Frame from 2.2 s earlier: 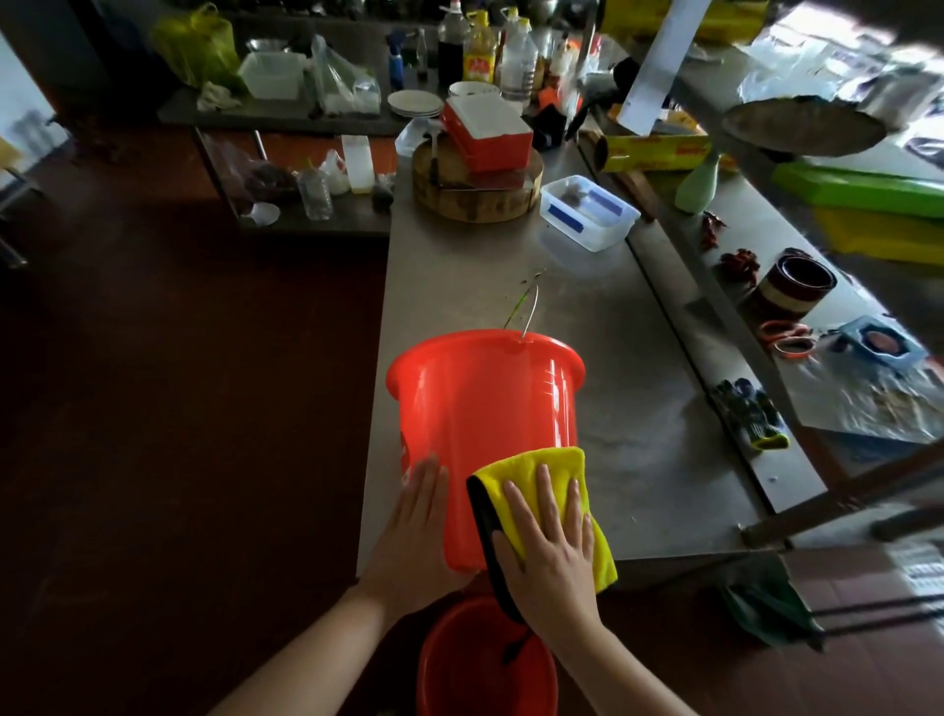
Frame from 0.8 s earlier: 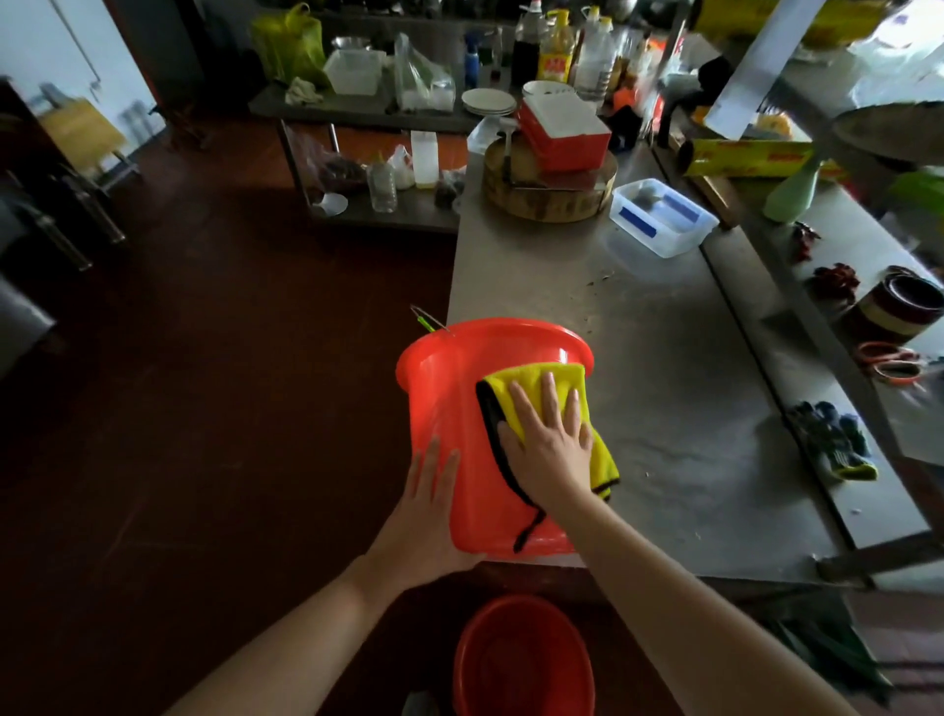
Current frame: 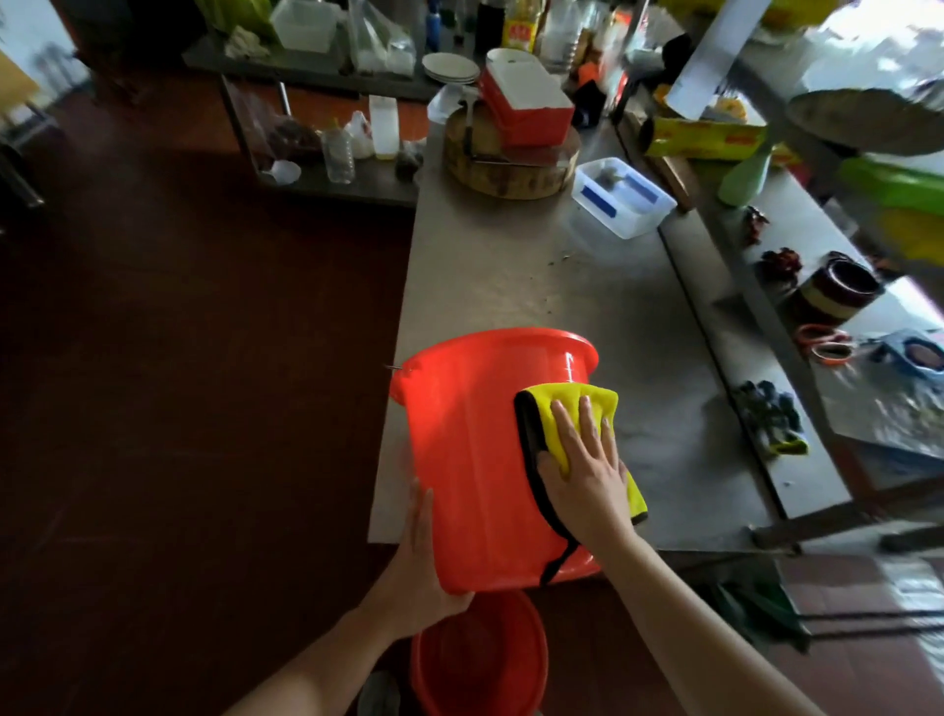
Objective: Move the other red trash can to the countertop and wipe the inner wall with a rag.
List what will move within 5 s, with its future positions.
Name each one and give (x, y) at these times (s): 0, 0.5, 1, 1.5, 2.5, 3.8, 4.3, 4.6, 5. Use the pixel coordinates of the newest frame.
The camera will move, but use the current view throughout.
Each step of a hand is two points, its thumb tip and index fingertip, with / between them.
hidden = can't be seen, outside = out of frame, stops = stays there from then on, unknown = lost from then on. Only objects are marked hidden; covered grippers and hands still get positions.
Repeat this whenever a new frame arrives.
red plastic bucket with wire handle: (499, 458) (472, 453) (468, 454) (472, 451) (481, 446) (508, 442) (499, 447) (504, 446) (504, 440)
yellow rag with black trim: (575, 455) (500, 453) (516, 404) (528, 425) (555, 467) (554, 519) (580, 532) (582, 533) (539, 551)
left hand: (479, 590)/(424, 486) (462, 598)/(415, 479) (459, 591)/(414, 476) (460, 586)/(420, 479) (473, 578)/(435, 468) (501, 577)/(475, 457) (492, 582)/(455, 453) (498, 577)/(467, 452) (488, 577)/(462, 448)
right hand: (542, 456)/(558, 402) (447, 456)/(463, 402) (473, 399)/(490, 353) (482, 415)/(502, 368) (511, 452)/(541, 408) (512, 548)/(520, 490) (561, 529)/(575, 481) (558, 520)/(579, 467) (485, 574)/(490, 518)

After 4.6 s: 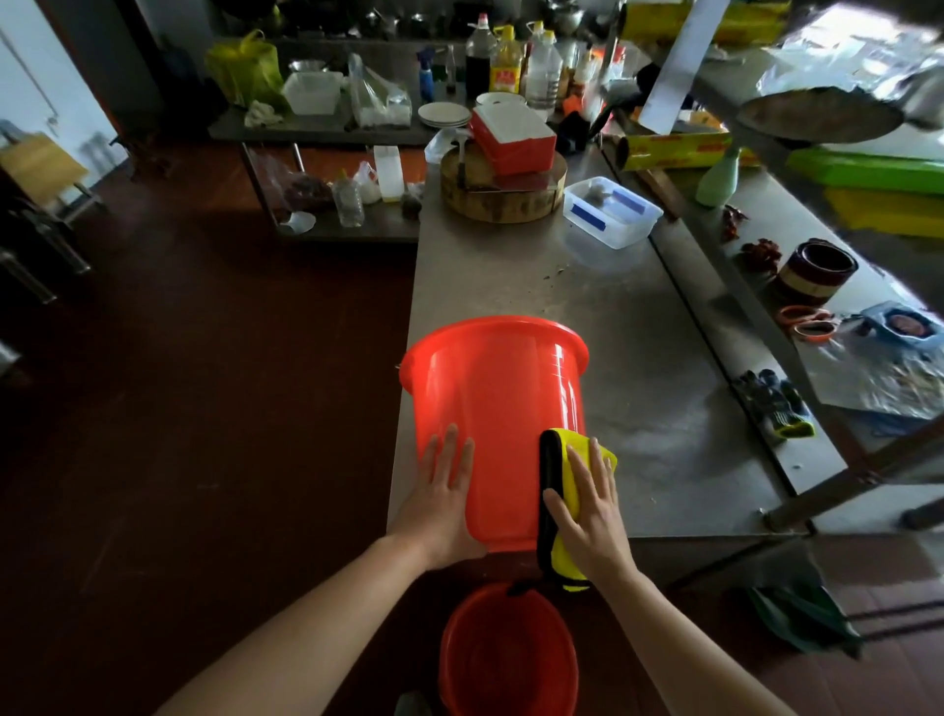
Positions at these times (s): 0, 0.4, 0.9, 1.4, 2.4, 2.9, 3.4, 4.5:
red plastic bucket with wire handle: (497, 428) (497, 423) (486, 421) (473, 421) (455, 420) (448, 423) (447, 421) (432, 421)
yellow rag with black trim: (574, 502) (536, 522) (532, 505) (493, 388) (490, 432) (491, 460) (491, 502) (481, 494)
left hand: (500, 550)/(463, 435) (490, 548)/(459, 432) (473, 548)/(440, 440) (449, 539)/(417, 442) (431, 544)/(397, 446) (419, 544)/(381, 446) (442, 540)/(414, 439) (408, 544)/(384, 445)
right hand: (549, 490)/(568, 443) (487, 547)/(489, 495) (487, 505)/(492, 461) (446, 374)/(451, 344) (448, 427)/(451, 388) (449, 453)/(457, 409) (452, 508)/(464, 458) (447, 494)/(456, 448)

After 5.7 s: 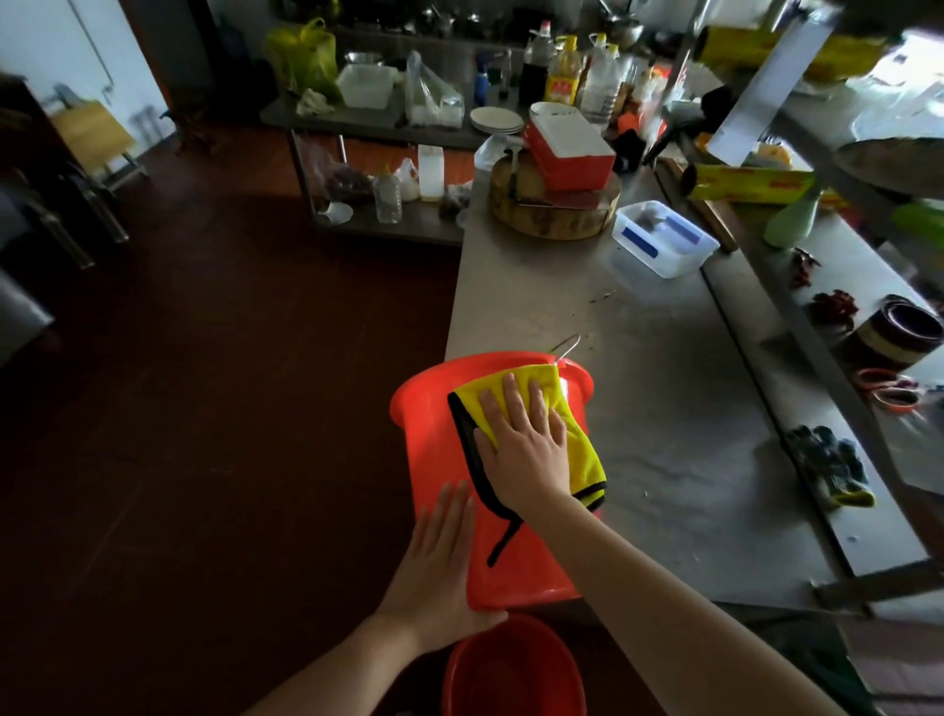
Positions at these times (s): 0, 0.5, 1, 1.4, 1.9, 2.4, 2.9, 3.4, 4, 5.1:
red plastic bucket with wire handle: (497, 475) (487, 474) (549, 481) (542, 481) (541, 481) (544, 474) (557, 476) (551, 476) (564, 479) (570, 471)
yellow rag with black trim: (525, 438) (513, 435) (579, 443) (572, 446) (621, 457) (546, 463) (629, 515) (593, 539) (600, 566) (614, 456)
left hand: (507, 619)/(468, 496) (461, 606)/(462, 509) (529, 618)/(528, 515) (524, 617)/(498, 498) (516, 616)/(494, 498) (512, 600)/(508, 493) (524, 608)/(512, 489) (515, 607)/(493, 489) (526, 605)/(512, 495) (521, 590)/(522, 500)
right hand: (479, 426)/(490, 388) (466, 427)/(476, 389) (532, 435)/(541, 397) (529, 439)/(542, 398) (606, 424)/(629, 403) (496, 464)/(500, 424) (599, 488)/(629, 454) (553, 530)/(572, 483) (557, 578)/(570, 528) (571, 440)/(585, 403)

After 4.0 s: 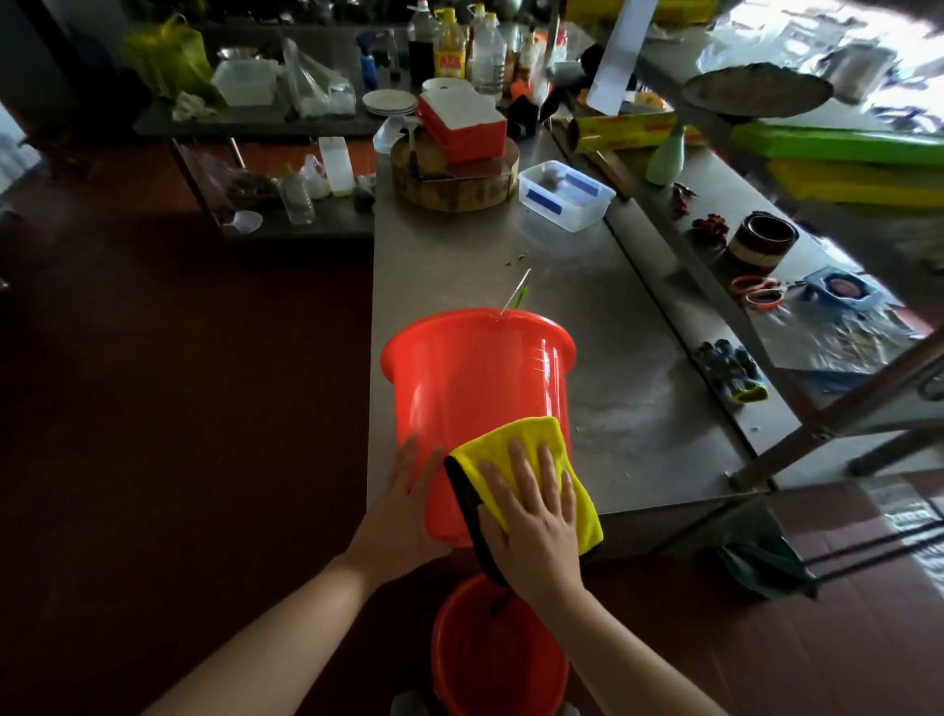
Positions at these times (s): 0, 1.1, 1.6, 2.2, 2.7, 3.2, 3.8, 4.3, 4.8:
red plastic bucket with wire handle: (481, 421) (487, 414) (493, 410) (471, 415) (487, 406) (475, 411) (461, 411) (444, 413) (443, 408)
yellow rag with black trim: (522, 490) (524, 391) (538, 492) (514, 372) (541, 477) (534, 387) (526, 481) (501, 369) (508, 461)
left hand: (465, 542)/(437, 447) (463, 533)/(447, 449) (462, 534)/(441, 449) (437, 533)/(403, 454) (482, 525)/(451, 439) (456, 533)/(433, 435) (431, 530)/(401, 441) (414, 526)/(366, 438) (410, 534)/(383, 445)
right hand: (486, 509)/(491, 463) (482, 384)/(491, 348) (498, 506)/(502, 465) (476, 362)/(485, 329) (516, 495)/(513, 438) (506, 376)/(513, 339) (501, 483)/(507, 439) (470, 354)/(479, 322) (480, 461)/(484, 419)

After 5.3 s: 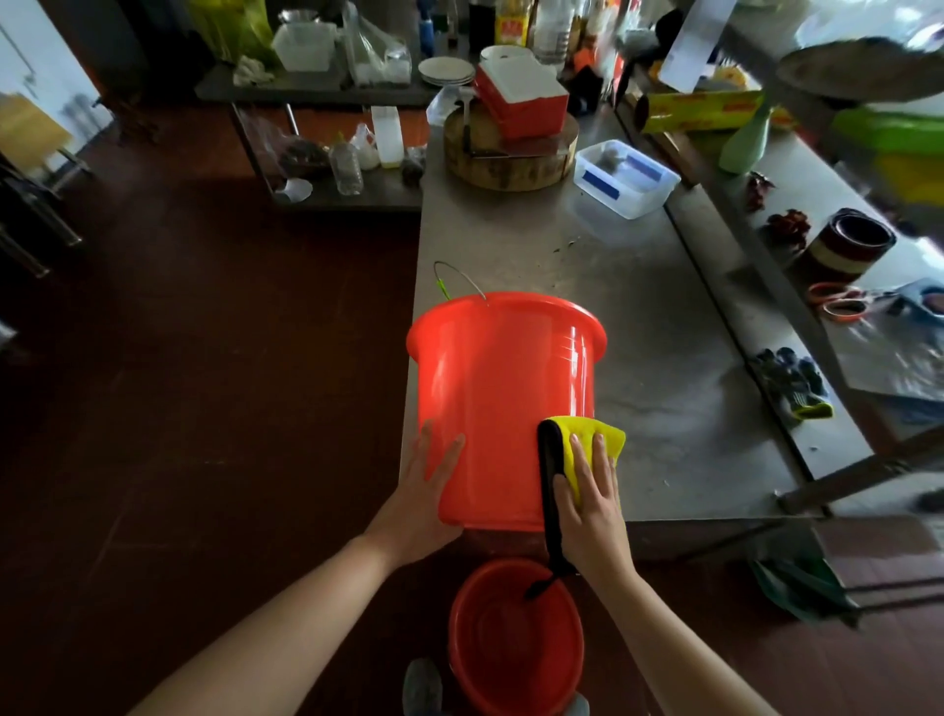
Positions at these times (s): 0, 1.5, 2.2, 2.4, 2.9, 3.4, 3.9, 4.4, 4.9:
red plastic bucket with wire handle: (506, 407) (499, 404) (511, 383) (526, 398) (512, 481) (515, 474) (525, 454) (535, 448) (545, 439)
yellow rag with black trim: (578, 484) (506, 418) (519, 381) (509, 340) (504, 369) (526, 376) (522, 366) (580, 371) (547, 367)
left hand: (473, 520)/(453, 430) (490, 519)/(434, 437) (490, 465)/(431, 403) (480, 414)/(446, 371) (457, 393)/(429, 418) (454, 374)/(432, 385) (498, 505)/(441, 391) (504, 498)/(455, 392) (529, 491)/(469, 389)
right hand: (559, 477)/(572, 436) (518, 423)/(529, 380) (530, 385)/(553, 338) (516, 330)/(540, 300) (527, 375)/(531, 343) (554, 384)/(555, 365) (472, 384)/(489, 343) (541, 383)/(559, 352) (512, 379)/(526, 350)

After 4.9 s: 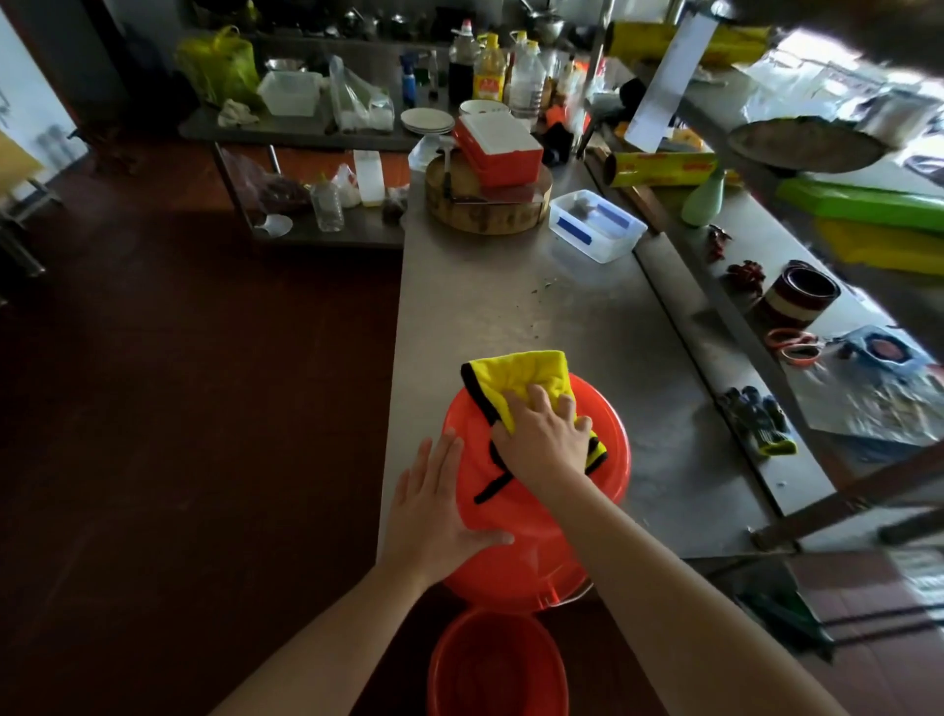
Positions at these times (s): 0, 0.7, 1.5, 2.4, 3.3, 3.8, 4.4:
yellow rag with black trim: (529, 412) (542, 430) (562, 455) (586, 474) (518, 412) (562, 483) (560, 419)
right hand: (496, 423)/(509, 394) (509, 441)/(522, 410) (527, 466)/(540, 431) (553, 485)/(561, 459) (485, 417)/(496, 404) (511, 486)/(531, 471) (498, 399)/(501, 370)

